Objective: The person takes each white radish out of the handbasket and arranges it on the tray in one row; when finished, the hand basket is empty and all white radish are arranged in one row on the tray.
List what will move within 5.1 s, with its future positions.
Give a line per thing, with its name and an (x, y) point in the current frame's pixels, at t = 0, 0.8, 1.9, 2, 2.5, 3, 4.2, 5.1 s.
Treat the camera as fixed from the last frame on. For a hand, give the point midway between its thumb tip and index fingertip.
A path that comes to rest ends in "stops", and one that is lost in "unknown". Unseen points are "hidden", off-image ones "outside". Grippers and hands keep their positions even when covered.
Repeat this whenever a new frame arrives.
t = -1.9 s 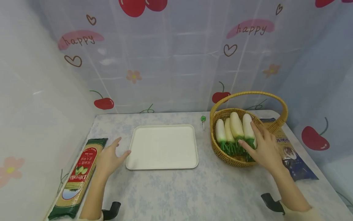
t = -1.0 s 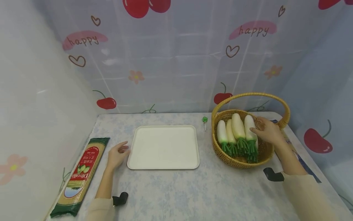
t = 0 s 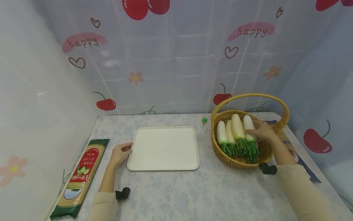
white radish with green leaves: (249, 130) (252, 124) (226, 148) (222, 148) (200, 149) (178, 150) (146, 144) (143, 145)
right hand: (251, 125) (256, 116) (231, 140) (226, 141) (203, 142) (180, 143) (149, 139) (146, 139)

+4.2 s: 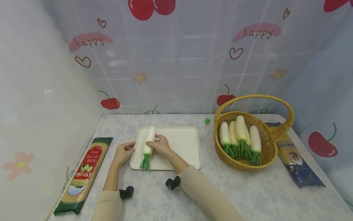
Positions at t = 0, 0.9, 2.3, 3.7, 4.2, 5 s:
right hand: (152, 139) (149, 139) (151, 139) (154, 142) (168, 144) (205, 153)

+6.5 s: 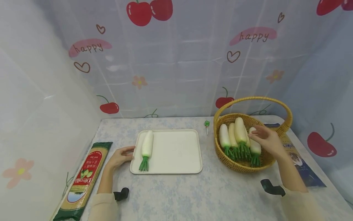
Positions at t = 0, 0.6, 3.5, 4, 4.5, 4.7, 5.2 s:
cream radish with green leaves: (240, 132) (240, 132) hidden (223, 153) (204, 155) (196, 156) (180, 156)
right hand: (253, 130) (243, 131) unknown

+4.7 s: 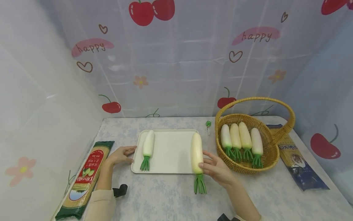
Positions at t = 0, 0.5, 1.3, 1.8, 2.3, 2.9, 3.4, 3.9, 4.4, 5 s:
cream radish with green leaves: (197, 157) (181, 156) (160, 153) (156, 150) (156, 149) (156, 148) (156, 146) (156, 145) (162, 146) (160, 146)
right hand: (201, 158) (184, 157) (163, 153) (159, 150) (158, 147) (159, 146) (159, 146) (159, 148) (164, 150) (162, 151)

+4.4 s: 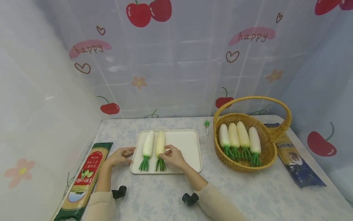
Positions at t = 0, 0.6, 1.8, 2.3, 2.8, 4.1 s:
right hand: (163, 151) (161, 151) (157, 153) (158, 152) (159, 154) (227, 146)

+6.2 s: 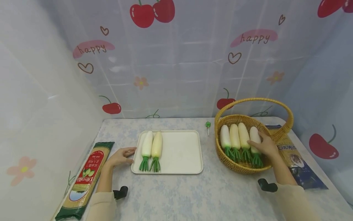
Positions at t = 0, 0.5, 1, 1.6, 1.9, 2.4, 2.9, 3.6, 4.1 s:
white radish with green leaves: (255, 142) (250, 139) (249, 135) (231, 147) (215, 152) (190, 152) (175, 151) (166, 148) (167, 146)
right hand: (255, 135) (254, 137) (254, 133) (234, 144) (217, 148) (192, 149) (176, 148) (168, 147) (169, 144)

